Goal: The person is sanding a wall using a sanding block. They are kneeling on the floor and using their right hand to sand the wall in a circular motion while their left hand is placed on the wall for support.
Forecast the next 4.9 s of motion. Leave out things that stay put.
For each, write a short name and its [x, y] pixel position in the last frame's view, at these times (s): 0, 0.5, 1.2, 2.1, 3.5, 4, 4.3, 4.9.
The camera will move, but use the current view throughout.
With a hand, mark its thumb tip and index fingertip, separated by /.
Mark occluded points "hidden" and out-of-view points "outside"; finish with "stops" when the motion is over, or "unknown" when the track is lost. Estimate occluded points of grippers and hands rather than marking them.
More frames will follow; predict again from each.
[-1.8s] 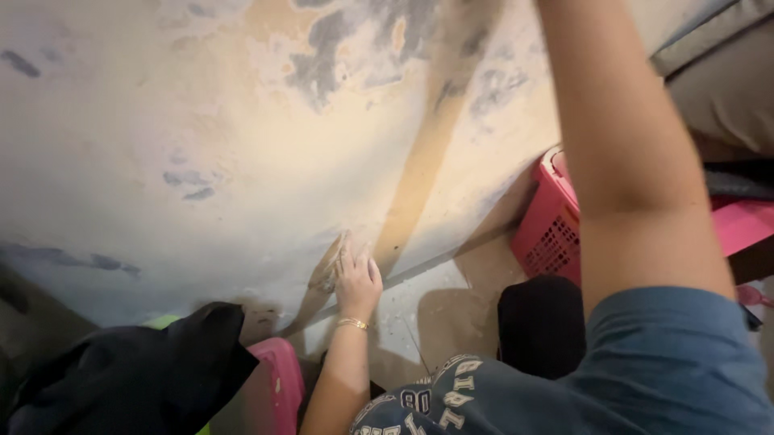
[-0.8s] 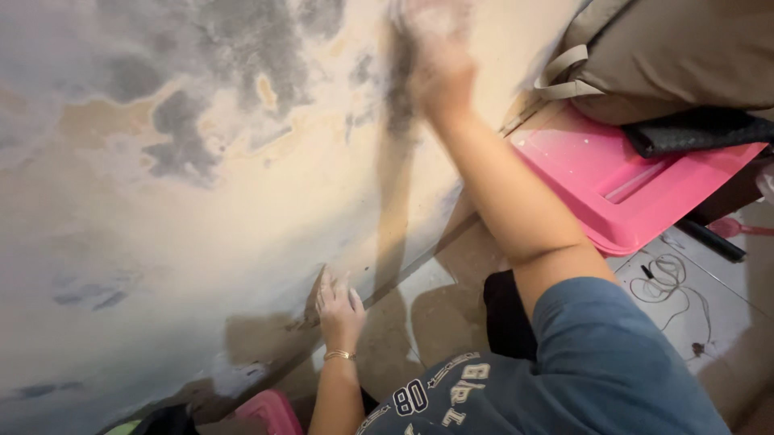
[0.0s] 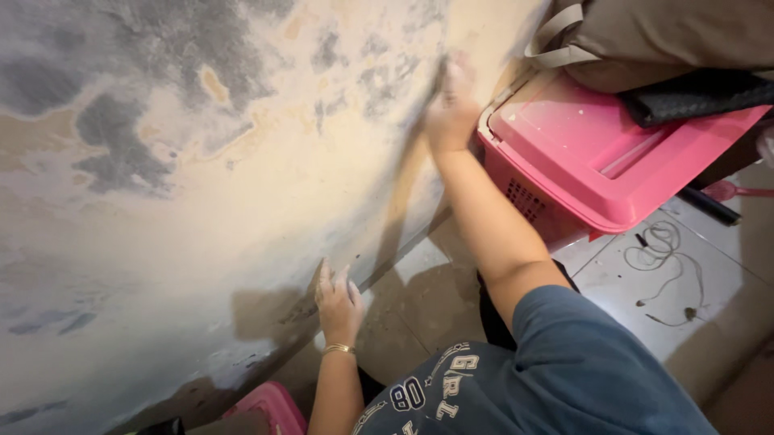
piece of sandpaper: [452, 73] [432, 130] [409, 102] [361, 158] [535, 168] [443, 114] [450, 141] [382, 165]
left hand: [350, 282]/[346, 265] [351, 284]/[349, 269] [350, 287]/[348, 271] [358, 298]/[359, 286] [397, 272]/[387, 281] [373, 298]/[371, 279] [348, 314]/[347, 303] [354, 311]/[350, 297]
right hand: [439, 79]/[435, 54] [424, 138]/[425, 120] [398, 134]/[401, 116] [379, 157]/[364, 138] [547, 158]/[557, 142] [447, 141]/[446, 122] [440, 154]/[445, 140] [394, 191]/[385, 171]

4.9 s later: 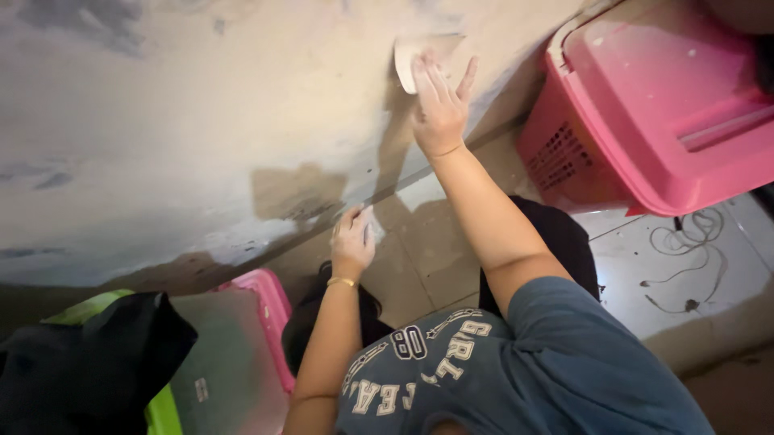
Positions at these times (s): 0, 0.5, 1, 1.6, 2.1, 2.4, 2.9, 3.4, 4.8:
piece of sandpaper: [423, 58] [444, 93] outside outside outside [295, 83] outside outside outside
left hand: [369, 229]/[368, 213] [367, 220]/[363, 213] [370, 222]/[370, 213] [371, 225]/[373, 218] [362, 219]/[364, 214] [368, 217]/[370, 213] [374, 215]/[377, 211] [375, 210]/[378, 206] [379, 209]/[381, 204]
right hand: [434, 96]/[426, 67] [447, 108]/[442, 90] [450, 16]/outside outside outside [344, 83]/[307, 62] outside outside outside

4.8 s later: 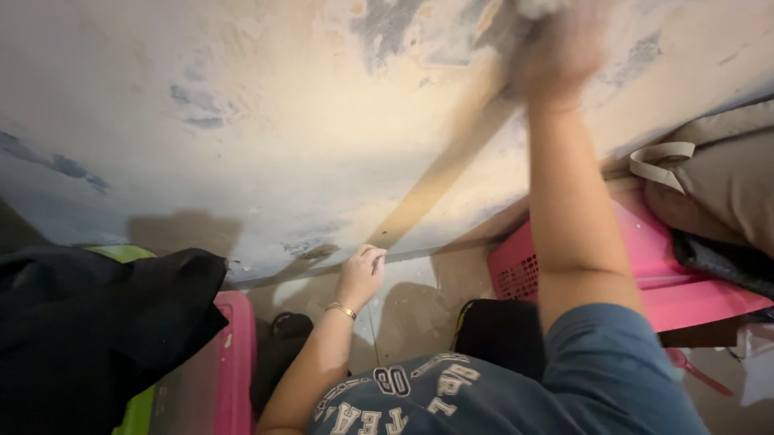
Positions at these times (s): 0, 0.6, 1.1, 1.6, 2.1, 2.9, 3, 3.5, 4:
piece of sandpaper: [544, 7] [470, 12] [394, 40] [378, 61] [371, 51] [413, 50] [383, 73] [466, 177] [598, 203]
left hand: [381, 258]/[383, 254] [381, 259]/[383, 254] [379, 256]/[381, 254] [382, 256]/[371, 267] [377, 255]/[375, 245] [375, 255]/[377, 249] [374, 253]/[376, 247] [385, 243]/[384, 212] [399, 242]/[395, 208]
right hand: [514, 27]/[514, 1] [474, 37]/[475, 17] [436, 62]/[431, 49] [420, 78]/[414, 44] [431, 69]/[414, 36] [452, 70]/[452, 57] [429, 94]/[419, 71] [482, 182]/[482, 177] [607, 199]/[631, 190]

